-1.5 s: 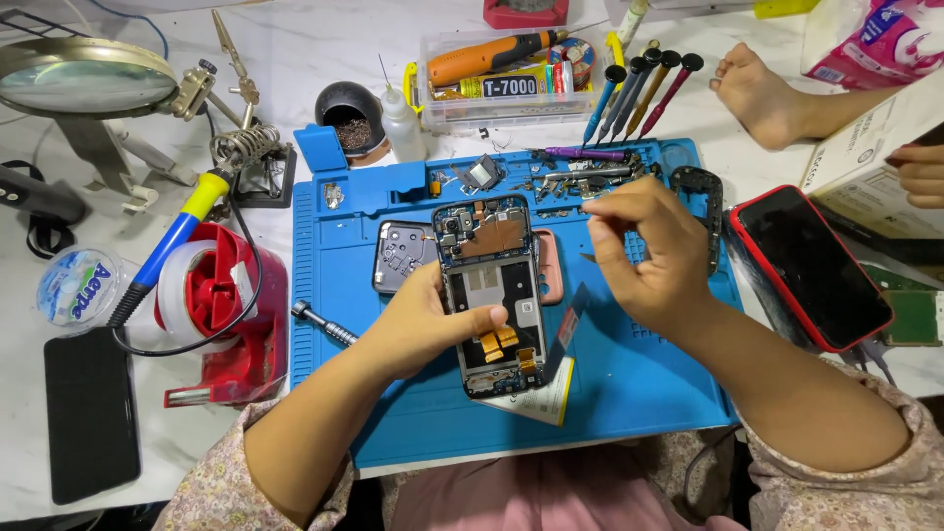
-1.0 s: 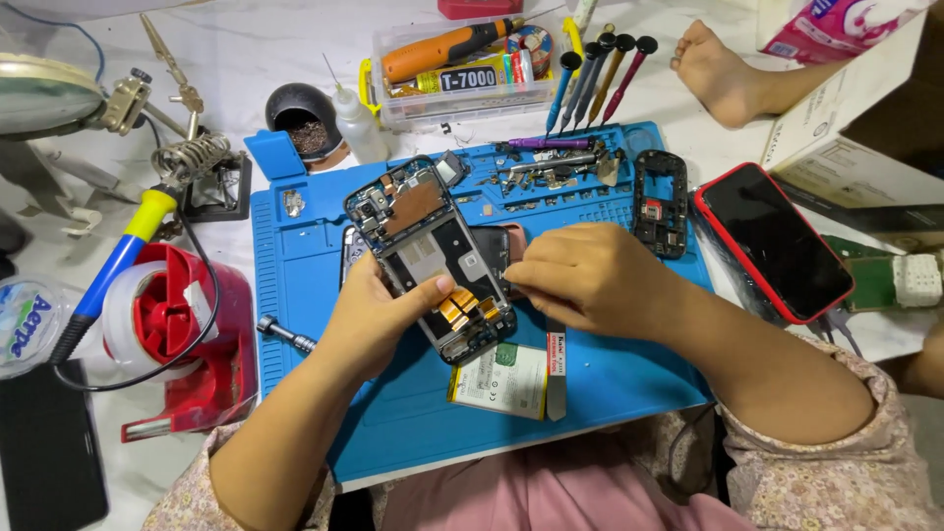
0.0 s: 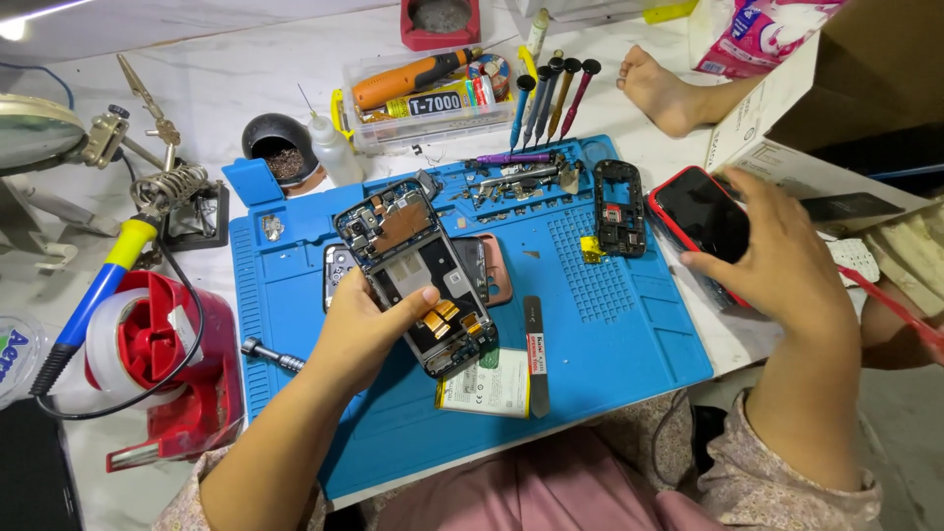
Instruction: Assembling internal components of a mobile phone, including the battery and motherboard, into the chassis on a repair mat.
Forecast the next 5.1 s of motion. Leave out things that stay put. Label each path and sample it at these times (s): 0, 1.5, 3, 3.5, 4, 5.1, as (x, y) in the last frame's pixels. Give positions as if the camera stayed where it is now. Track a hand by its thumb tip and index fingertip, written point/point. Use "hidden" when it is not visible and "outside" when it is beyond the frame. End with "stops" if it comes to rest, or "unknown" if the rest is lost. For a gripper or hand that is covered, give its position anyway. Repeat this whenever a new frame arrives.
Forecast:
right hand: (689, 264)/(728, 172) (773, 281)/(751, 235) (800, 271)/(791, 244) (787, 272)/(769, 240) (780, 272)/(773, 233) (775, 281)/(762, 236)

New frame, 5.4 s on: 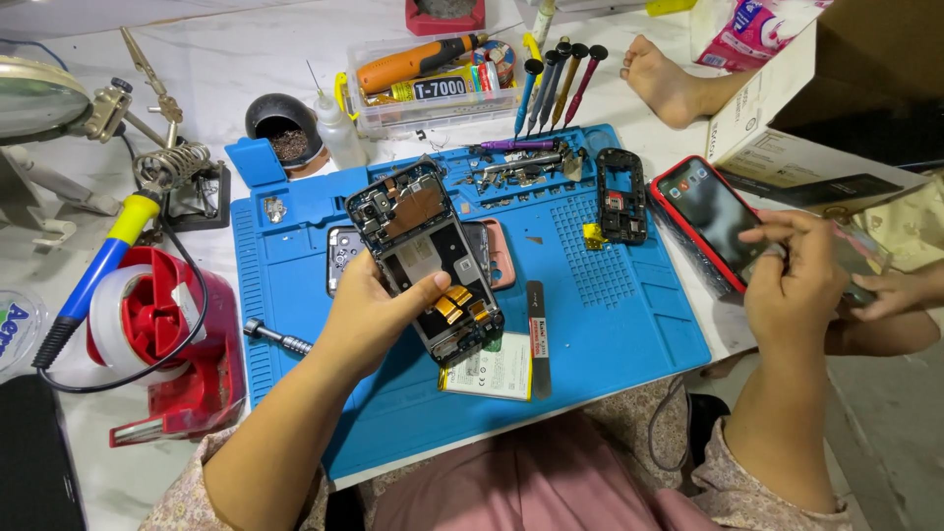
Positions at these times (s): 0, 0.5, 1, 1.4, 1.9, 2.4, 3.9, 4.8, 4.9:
right hand: (779, 257)/(776, 216) (803, 218)/(799, 197) (768, 206)/(773, 190) (801, 223)/(775, 197) (758, 224)/(751, 193) (737, 231)/(728, 182) (729, 305)/(789, 222) (755, 285)/(816, 214) (763, 286)/(814, 212)

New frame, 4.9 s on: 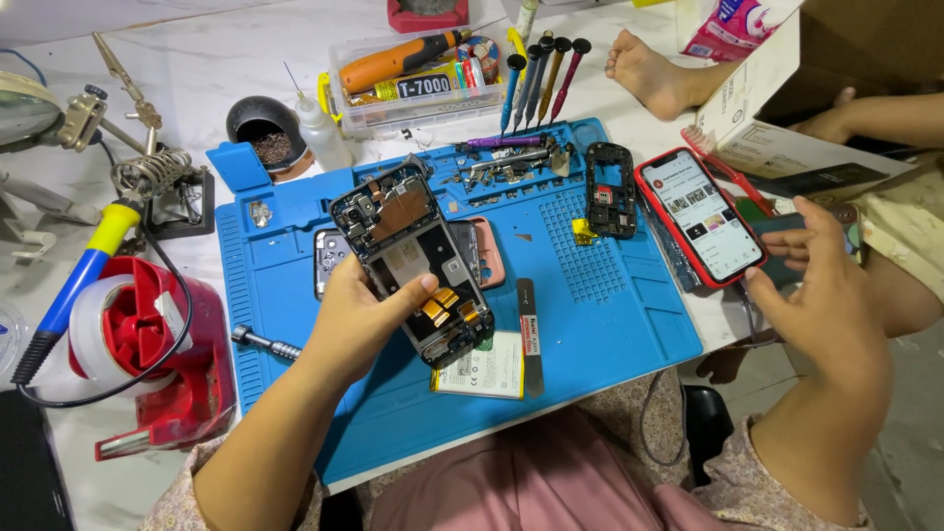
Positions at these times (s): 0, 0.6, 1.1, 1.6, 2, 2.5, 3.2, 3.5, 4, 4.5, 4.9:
right hand: (755, 278)/(804, 203) (750, 275)/(794, 205) (746, 288)/(793, 205) (745, 289)/(793, 207) (745, 291)/(792, 205) (744, 287)/(790, 202) (743, 247)/(732, 208) (760, 263)/(725, 238) (735, 246)/(717, 214) (700, 257)/(679, 209) (749, 239)/(744, 197)

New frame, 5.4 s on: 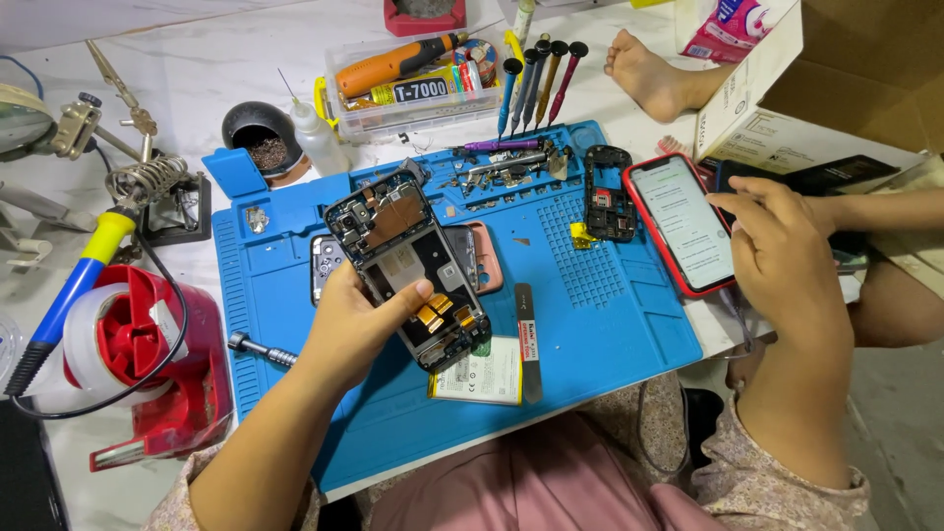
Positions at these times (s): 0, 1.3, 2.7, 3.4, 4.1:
opened phone chassis with motherboard: (407, 271) (408, 272) (396, 263) (389, 259) (373, 257)
left hand: (424, 293)/(408, 269) (424, 295)/(410, 271) (408, 285)/(392, 259) (404, 281)/(388, 258) (386, 282)/(371, 259)
right hand: (743, 231)/(716, 200) (738, 218)/(698, 186) (785, 273)/(756, 262) (782, 267)/(753, 270) (775, 264)/(753, 270)

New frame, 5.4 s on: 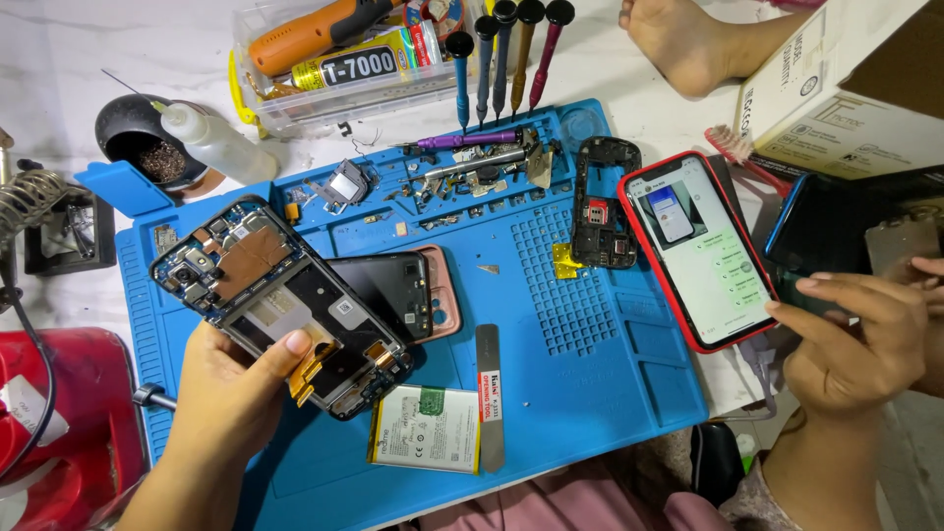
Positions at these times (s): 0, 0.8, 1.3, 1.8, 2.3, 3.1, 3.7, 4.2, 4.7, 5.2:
opened phone chassis with motherboard: (282, 307) (283, 309) (282, 314) (280, 313) (276, 313) (269, 319) (269, 319) (271, 319) (274, 323) (248, 317)
left hand: (297, 343)/(291, 307) (294, 344)/(291, 314) (297, 354)/(295, 316) (295, 351)/(291, 314) (285, 352)/(284, 315) (271, 353)/(273, 319) (271, 353)/(272, 315) (272, 352)/(273, 315) (276, 356)/(280, 328) (250, 348)/(245, 313)
right hand: (815, 301)/(776, 312) (817, 307)/(776, 308) (816, 304)/(780, 310) (813, 298)/(780, 319) (821, 301)/(778, 315) (823, 298)/(778, 312) (812, 300)/(780, 317) (811, 302)/(777, 316) (802, 295)/(781, 316) (807, 298)/(794, 294)

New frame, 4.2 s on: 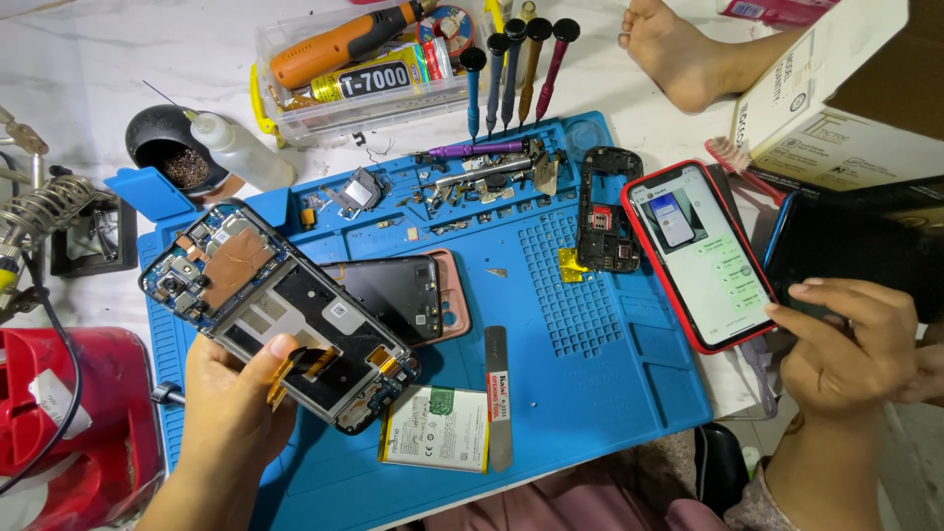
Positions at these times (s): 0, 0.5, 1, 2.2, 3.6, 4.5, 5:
opened phone chassis with motherboard: (280, 314) (283, 318) (259, 311) (261, 316) (257, 312) (273, 313) (271, 293)
left hand: (281, 346)/(281, 311) (286, 349)/(288, 323) (260, 341)/(255, 308) (268, 344)/(266, 306) (265, 343)/(256, 301) (288, 352)/(286, 311) (270, 354)/(265, 285)
right hand: (806, 304)/(773, 318) (797, 297)/(777, 317) (802, 300)/(789, 296) (786, 305)/(775, 316) (803, 302)/(777, 320) (803, 309)/(776, 316) (808, 312)/(777, 314)

